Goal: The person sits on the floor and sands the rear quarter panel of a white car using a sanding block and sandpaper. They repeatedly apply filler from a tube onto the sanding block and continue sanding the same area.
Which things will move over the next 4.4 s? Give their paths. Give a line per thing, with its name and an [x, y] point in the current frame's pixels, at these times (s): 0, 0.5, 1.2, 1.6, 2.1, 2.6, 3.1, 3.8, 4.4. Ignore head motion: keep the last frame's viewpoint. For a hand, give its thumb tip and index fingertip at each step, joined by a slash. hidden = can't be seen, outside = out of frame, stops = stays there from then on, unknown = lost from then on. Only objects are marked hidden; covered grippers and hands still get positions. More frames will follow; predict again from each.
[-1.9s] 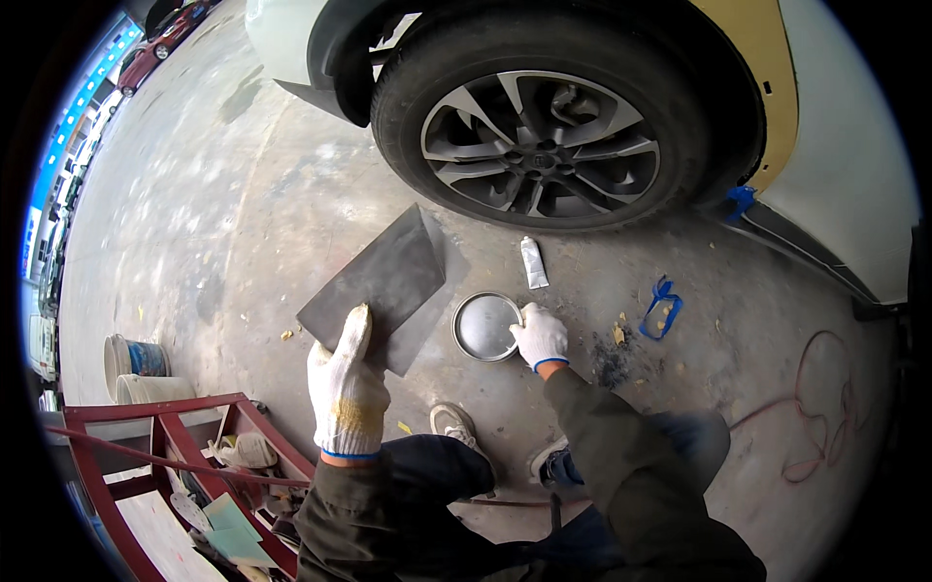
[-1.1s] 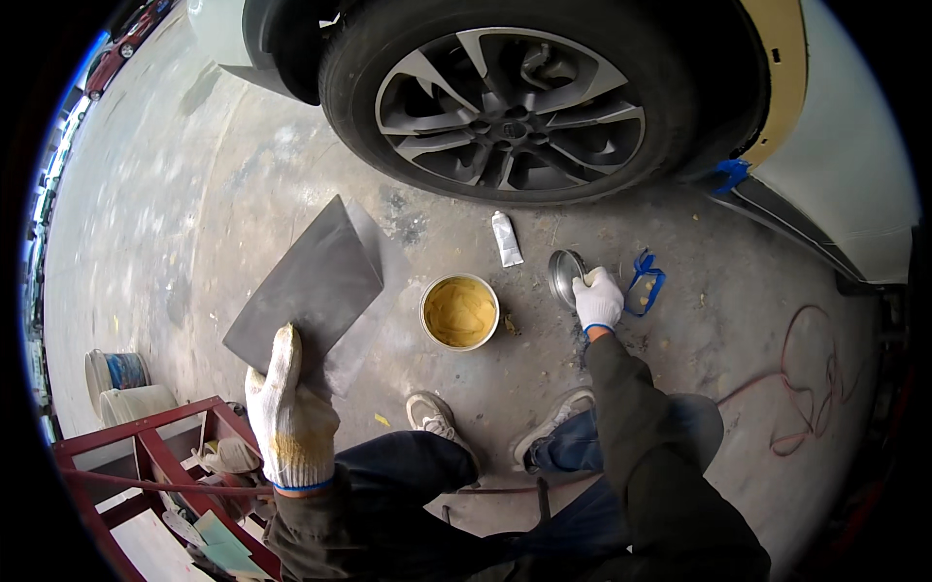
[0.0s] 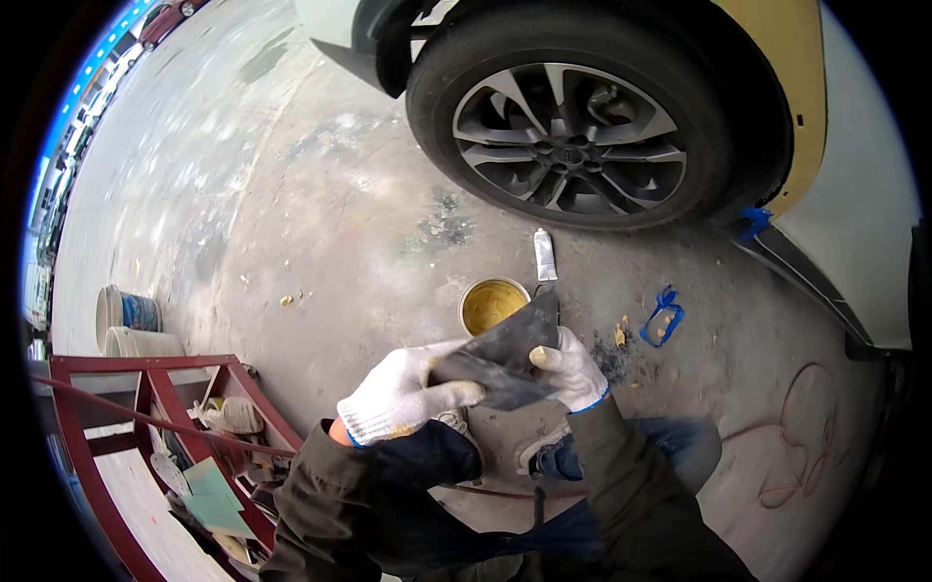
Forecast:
gray metal mixing plate: [495, 364] [482, 393] [515, 433] [474, 402] [424, 355] [452, 362] [447, 375] [373, 276] [365, 278]
dark metal putty scraper: [536, 323] [532, 404] hidden hidden [521, 302] [513, 352] [522, 367] [506, 316] [500, 297]
left hand: [475, 398]/[480, 363] [488, 434]/[502, 385] [499, 443]/[499, 434] [457, 414]/[455, 399] [414, 373]/[401, 330] [415, 329]/[439, 315] [399, 333]/[416, 328] [324, 272]/[340, 263] [313, 275]/[335, 264]
right hand: [538, 339]/[515, 332] [531, 373]/[478, 372] [502, 299]/[511, 301] [496, 300]/[502, 302] [530, 296]/[528, 290] [574, 396]/[560, 387] [593, 377]/[565, 376] [511, 297]/[515, 296] [519, 300]/[515, 289]

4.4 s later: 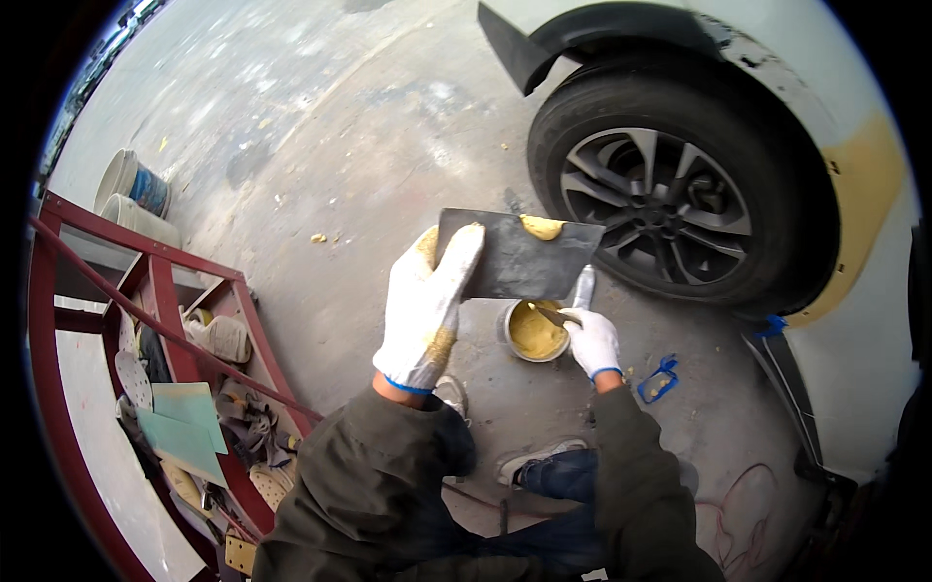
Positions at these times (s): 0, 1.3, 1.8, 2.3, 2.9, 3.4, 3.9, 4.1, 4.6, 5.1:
gray metal mixing plate: [517, 258] [592, 301] [570, 292] [546, 287] [526, 271] [525, 274] [523, 278] [509, 278] [482, 272] [501, 278]
dark metal putty scraper: [552, 314] [702, 305] [625, 316] [505, 236] [505, 215] [505, 214] [501, 217] [487, 218] [457, 217] [471, 218]
round metal can lid: [573, 345] [573, 345] [573, 345] [573, 345] [614, 329] [536, 328] [535, 333] [537, 323] stops
left hand: [471, 232]/[477, 230] [549, 263]/[554, 255] [529, 251]/[536, 249] [514, 255]/[515, 252] [483, 241]/[489, 237] [483, 243]/[484, 235] [474, 246]/[481, 241] [461, 244]/[467, 239] [433, 242]/[444, 239] [456, 250]/[461, 256]
right hand: [569, 323]/[566, 312] [713, 337]/[719, 310] [629, 334]/[627, 314] [525, 354]/[526, 329] [621, 348]/[612, 356] [564, 329]/[566, 349] [521, 325]/[541, 292] [513, 324]/[533, 293] [571, 297]/[577, 290] [572, 305]/[581, 304]

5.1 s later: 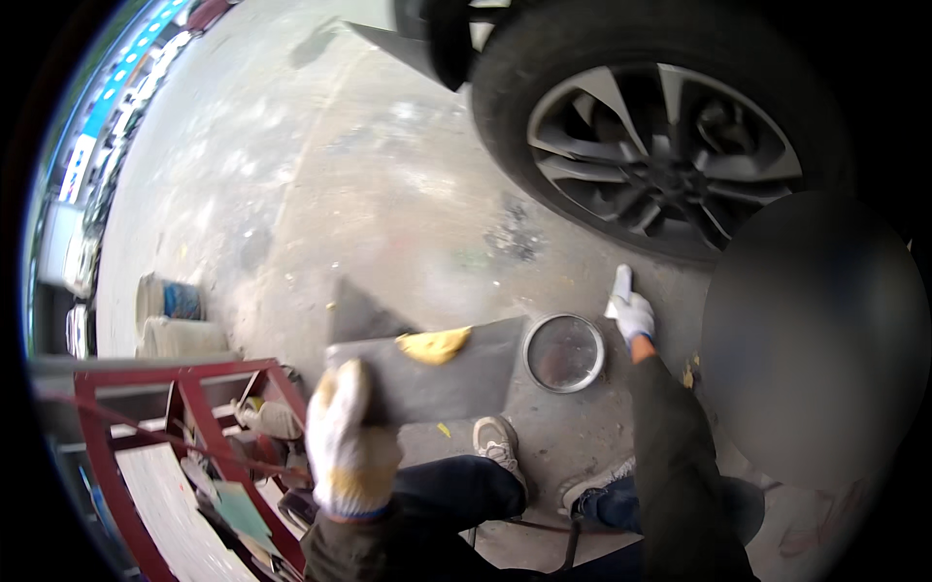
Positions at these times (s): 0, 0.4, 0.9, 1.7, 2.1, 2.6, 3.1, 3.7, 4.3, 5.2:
gray metal mixing plate: [425, 374] [451, 335] [445, 457] outside outside outside outside outside outside outside
dark metal putty scraper: [367, 317] [382, 295] [390, 432] [464, 565] outside outside outside outside outside outside
white hardener tube: [619, 291] [660, 338] [603, 529] outside outside outside outside outside outside outside
left hand: [351, 367]/[373, 361] [376, 343]/[398, 305] [380, 466]/[398, 438] outside/[456, 563] outside/[482, 581] outside outside outside outside outside
right hand: [613, 302]/[626, 297] [643, 348]/[636, 344] [602, 549]/[609, 498] outside/[565, 572] outside/[583, 571] outside outside outside outside outside

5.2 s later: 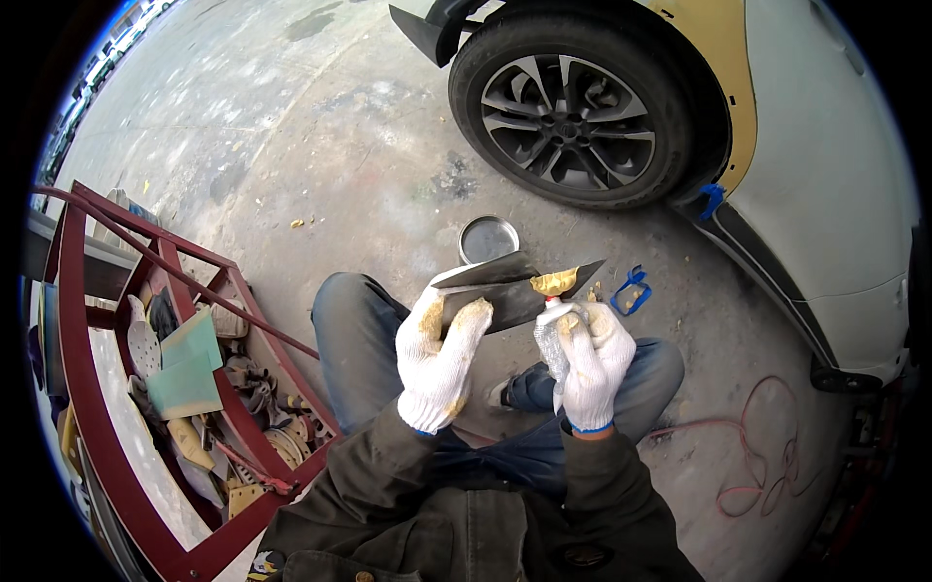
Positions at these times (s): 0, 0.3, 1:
gray metal mixing plate: [520, 300] [518, 285] [377, 258]
dark metal putty scraper: [489, 271] [490, 289] [340, 237]
white hardener tube: [555, 349] [546, 345] [500, 248]
left hand: [479, 315]/[472, 275] [489, 312]/[493, 270] [334, 268]/[345, 256]
right hand: [570, 314]/[555, 309] [559, 301]/[539, 304] [510, 238]/[515, 231]

